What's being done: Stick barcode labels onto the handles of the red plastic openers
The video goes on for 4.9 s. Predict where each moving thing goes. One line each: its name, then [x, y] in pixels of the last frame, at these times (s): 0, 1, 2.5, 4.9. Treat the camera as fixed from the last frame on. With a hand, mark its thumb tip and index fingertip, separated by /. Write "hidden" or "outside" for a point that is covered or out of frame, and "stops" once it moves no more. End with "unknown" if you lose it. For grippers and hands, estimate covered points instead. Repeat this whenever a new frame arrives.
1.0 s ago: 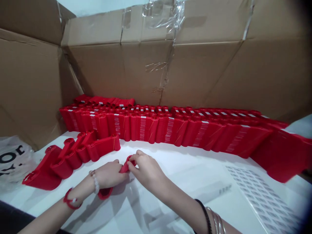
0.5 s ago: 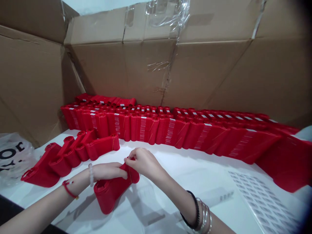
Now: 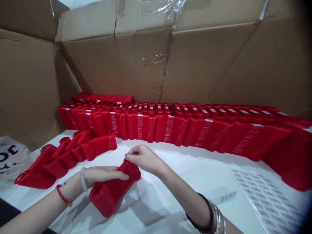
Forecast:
red plastic opener: [115, 187] [146, 167] [123, 133] [162, 157]
left hand: [129, 176]/[130, 180] [151, 179]/[148, 168] [144, 118]/[144, 122] unknown
right hand: [127, 157]/[129, 163] [145, 145]/[145, 152] [255, 160]/[259, 164] [165, 157]/[170, 160]

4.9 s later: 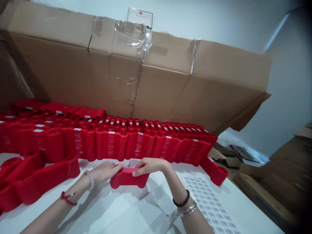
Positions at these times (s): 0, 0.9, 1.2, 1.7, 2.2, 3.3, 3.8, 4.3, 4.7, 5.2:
red plastic opener: [130, 177] [127, 176] [127, 175] [130, 178] [131, 176] [92, 173] [88, 179] [88, 179] [88, 179] hidden
red plastic opener: hidden hidden hidden [145, 163] [139, 168] stops
red plastic opener: hidden hidden hidden hidden hidden [125, 176] [120, 174] [106, 204] stops
barcode label sheet: [144, 218] [144, 218] [144, 218] [144, 218] [144, 218] [144, 218] [144, 218] outside [130, 230] [105, 187]
right hand: [133, 177]/[137, 178] [136, 176]/[136, 175] [136, 174]/[136, 174] [150, 168]/[152, 167] [145, 171]/[144, 166] [128, 183]/[131, 178] [123, 181]/[127, 178] [107, 205]/[109, 180] outside/[144, 211] [180, 185]/[172, 171]

